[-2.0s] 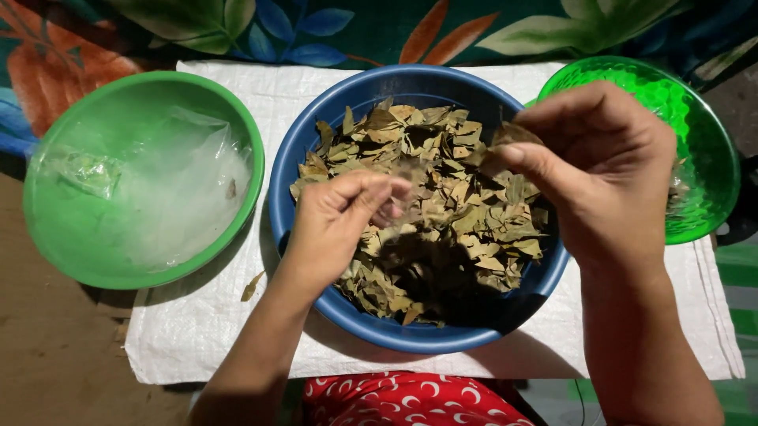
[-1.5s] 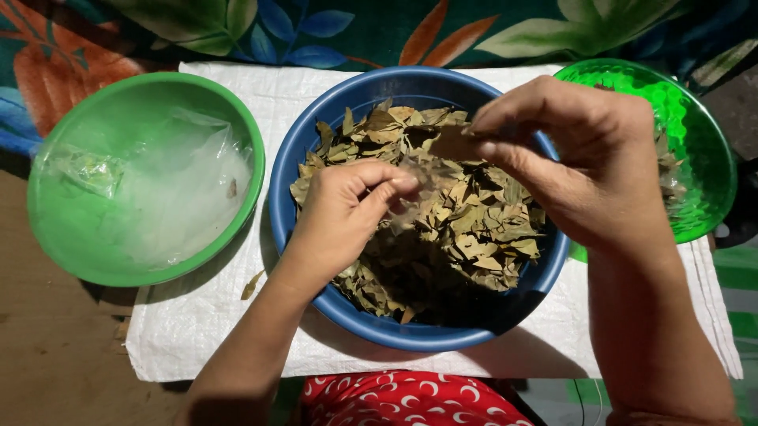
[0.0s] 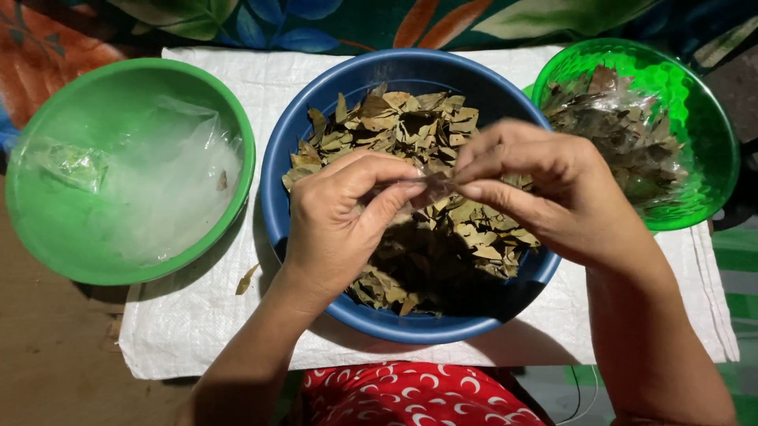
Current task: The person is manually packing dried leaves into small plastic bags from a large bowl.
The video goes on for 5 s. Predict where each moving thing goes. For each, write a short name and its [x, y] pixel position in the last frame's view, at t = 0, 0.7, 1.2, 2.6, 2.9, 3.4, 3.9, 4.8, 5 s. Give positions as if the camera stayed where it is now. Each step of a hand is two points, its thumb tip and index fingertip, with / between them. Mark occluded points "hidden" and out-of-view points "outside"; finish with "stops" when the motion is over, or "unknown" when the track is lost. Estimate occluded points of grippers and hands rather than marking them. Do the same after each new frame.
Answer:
small clear plastic bag: [415, 193] [405, 172] [341, 193] [392, 194] [406, 201] [406, 202] [382, 201] [407, 199] [411, 199]
small bunch of dried leaves: [436, 185] [394, 170] [330, 190] [378, 194] [390, 200] [394, 204] [364, 201] [389, 201] [393, 201]
left hand: [422, 183]/[418, 174] [400, 182]/[396, 167] [342, 194]/[343, 194] [399, 201]/[392, 155] [405, 209]/[402, 158] [423, 211]/[412, 145] [378, 211]/[372, 156] [401, 209]/[408, 206] [401, 206]/[413, 203]
right hand: [463, 194]/[450, 188] [419, 188]/[445, 173] [353, 211]/[359, 209] [454, 189]/[436, 167] [439, 201]/[437, 195] [422, 200]/[427, 191] [474, 225]/[450, 204] [490, 173]/[498, 166] [484, 166]/[493, 152]

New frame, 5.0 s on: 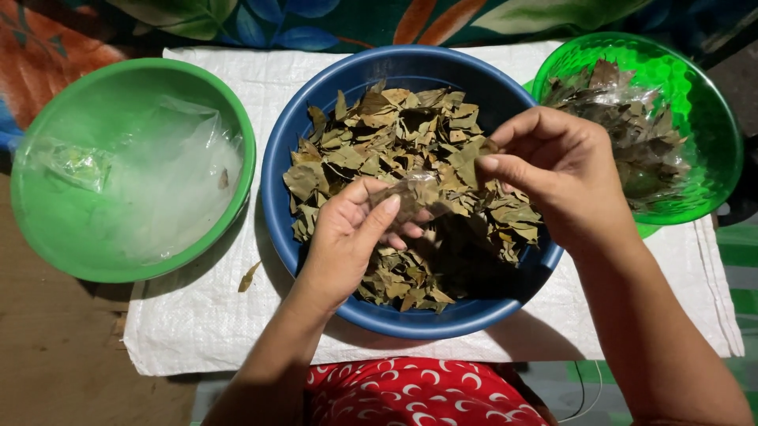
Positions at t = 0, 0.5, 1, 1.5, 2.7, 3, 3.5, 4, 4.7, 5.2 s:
small clear plastic bag: [409, 196] [409, 211] [413, 226] [396, 196] [388, 202] [392, 204] [383, 205] [384, 213] [396, 235] [409, 243]
small bunch of dried leaves: [391, 199] [397, 214] hidden hidden hidden hidden hidden hidden hidden hidden
small bunch of dried leaves: [470, 162] [467, 190] [472, 189] [472, 176] [421, 187] [406, 191] [397, 198] hidden hidden hidden
left hand: [399, 204]/[411, 200] [398, 211]/[393, 167] [413, 222]/[414, 206] [395, 206]/[379, 188] [381, 196]/[381, 186] [400, 203]/[395, 186] [401, 201]/[396, 186] [411, 216]/[408, 199] [408, 236]/[394, 215] [402, 253]/[405, 243]
right hand: [480, 163]/[489, 149] [472, 198]/[461, 157] [480, 201]/[469, 199] [477, 191]/[492, 170] [434, 189]/[440, 189] [417, 190]/[398, 184] [415, 205]/[400, 192] [432, 209]/[415, 207] [386, 275]/[371, 253] [439, 251]/[434, 251]

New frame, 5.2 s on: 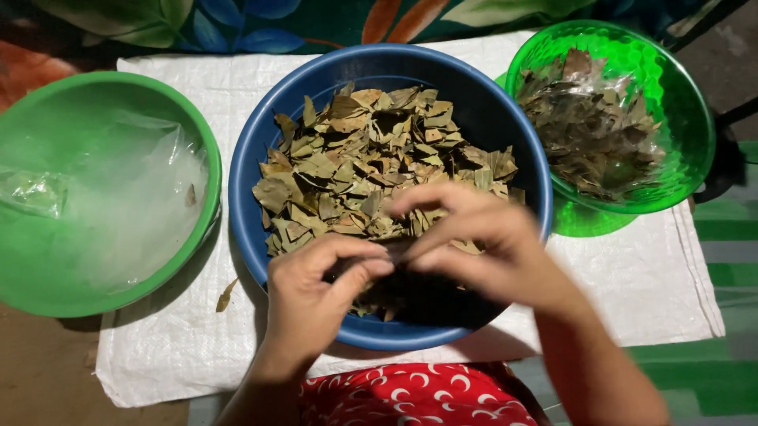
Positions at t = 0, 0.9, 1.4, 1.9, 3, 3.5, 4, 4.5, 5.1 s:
small clear plastic bag: [385, 254] [370, 235] [368, 240] [374, 247] [370, 245] [376, 252] [383, 251] [427, 262] [620, 188]
small bunch of dried leaves: hidden [372, 223] [370, 236] [378, 243] hidden hidden hidden hidden hidden
left hand: [380, 264]/[381, 254] [368, 244]/[358, 223] [374, 245]/[365, 221] [381, 251]/[377, 226] [392, 259]/[364, 183] [374, 251]/[353, 198] [378, 256]/[373, 254] [422, 284]/[408, 274] [369, 295]/[364, 278]
right hand: [415, 262]/[409, 263] [427, 197]/[414, 181] [387, 234]/[387, 232] [411, 240]/[394, 224] [388, 240]/[406, 237] [403, 260]/[403, 225] [398, 291]/[385, 261] [428, 277]/[444, 233] [653, 206]/[643, 199]

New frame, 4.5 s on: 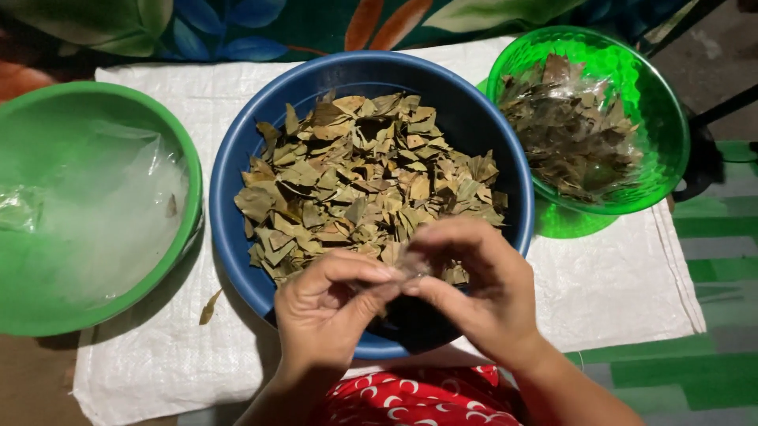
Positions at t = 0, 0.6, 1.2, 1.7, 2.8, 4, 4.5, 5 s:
small clear plastic bag: [405, 270] [598, 190] [568, 175] [582, 184] stops
small bunch of dried leaves: hidden hidden hidden hidden [388, 228] [385, 225] [384, 232] [371, 252]
left hand: [402, 291]/[387, 282] [351, 303]/[346, 286] [355, 298]/[352, 282] [360, 303]/[356, 285] [384, 251]/[379, 202] [359, 243]/[364, 232] [364, 244]/[375, 229] [79, 177]/[83, 161]
right hand: [408, 284]/[422, 239] [630, 208]/[620, 201] [580, 199]/[563, 187] [473, 214]/[437, 178] [394, 243]/[406, 256] [416, 207]/[422, 192] [396, 234]/[395, 225] [378, 259]/[371, 252]

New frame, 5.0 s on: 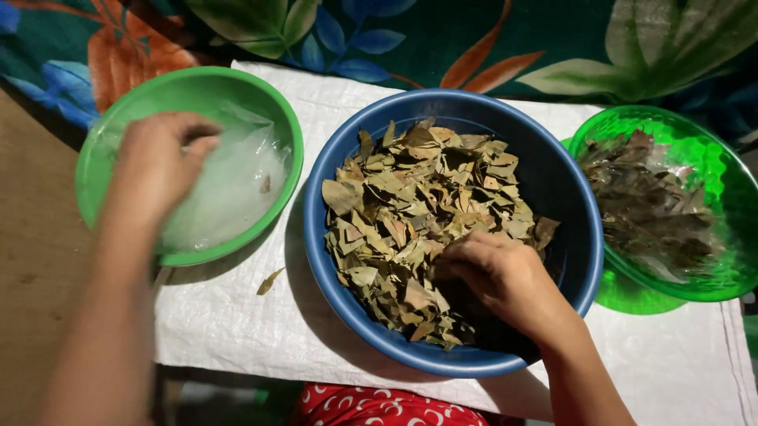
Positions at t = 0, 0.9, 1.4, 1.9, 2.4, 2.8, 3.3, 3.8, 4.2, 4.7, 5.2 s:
small clear plastic bag: hidden hidden hidden hidden [214, 119] [179, 124] [367, 217] [465, 234] [449, 240] [450, 258] [461, 251]
small clear plastic bag: hidden hidden hidden [248, 127] [241, 112] [267, 152] stops
small bunch of dried leaves: [441, 267] [440, 273] [443, 273] [444, 274] [441, 273] [443, 274] [445, 272] [450, 270] [515, 235] [484, 238] [493, 230]
left hand: [215, 141]/[220, 130] [191, 130]/[179, 122] [196, 127]/[195, 117] [246, 146]/[228, 113] [209, 111]/[209, 116] [199, 114]/[140, 109] [346, 217]/[365, 211] [455, 251]/[461, 241] [445, 244]/[441, 233] [444, 246]/[435, 245] [456, 235]/[452, 235]
right hand: [446, 276]/[440, 267] [444, 277]/[439, 272] [448, 279]/[440, 275] [448, 278]/[442, 275] [447, 278]/[440, 275] [449, 279]/[442, 276] [461, 270]/[464, 268] [454, 275]/[453, 273] [545, 237]/[549, 230] [492, 246]/[491, 231] [491, 234]/[497, 219]

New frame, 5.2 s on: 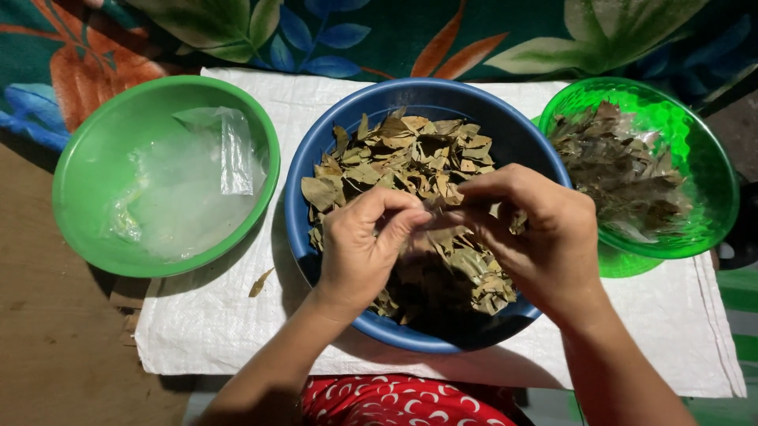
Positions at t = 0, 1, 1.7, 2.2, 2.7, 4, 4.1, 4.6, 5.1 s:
small clear plastic bag: [429, 231] [424, 251] [416, 252] [412, 250] [408, 230] [411, 251] [412, 248] [417, 246] [429, 239]
small bunch of dried leaves: [456, 207] [444, 225] [438, 231] [435, 226] [492, 192] [444, 234] [442, 232] [434, 241] [426, 232]
left hand: [422, 215]/[420, 216] [434, 240]/[441, 231] [430, 237]/[430, 225] [430, 235]/[434, 221] [408, 218]/[419, 209] [434, 246]/[433, 229] [437, 246]/[430, 224] [449, 267]/[414, 178] [432, 244]/[427, 226]
right hand: [455, 211]/[459, 196] [452, 241]/[451, 226] [438, 243]/[445, 241] [439, 229]/[443, 232] [504, 203]/[480, 178] [443, 243]/[443, 234] [454, 234]/[431, 225] [438, 252]/[446, 252] [448, 242]/[443, 231]

